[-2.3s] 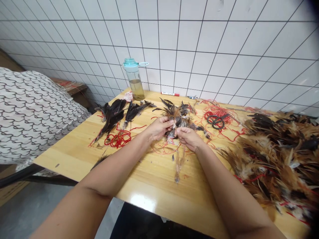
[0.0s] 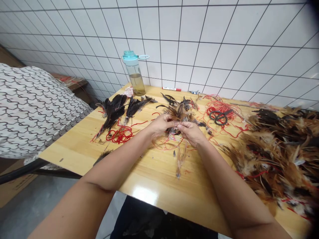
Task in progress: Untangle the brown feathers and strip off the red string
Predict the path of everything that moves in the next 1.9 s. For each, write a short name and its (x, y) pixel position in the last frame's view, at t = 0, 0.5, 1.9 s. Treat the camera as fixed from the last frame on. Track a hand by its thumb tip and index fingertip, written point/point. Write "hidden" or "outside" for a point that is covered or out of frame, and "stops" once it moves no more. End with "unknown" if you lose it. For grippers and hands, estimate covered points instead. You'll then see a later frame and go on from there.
left hand: (182, 124)/(179, 123) (183, 124)/(180, 125) (154, 110)/(155, 111)
right hand: (177, 126)/(175, 127) (177, 124)/(180, 130) (181, 120)/(182, 128)

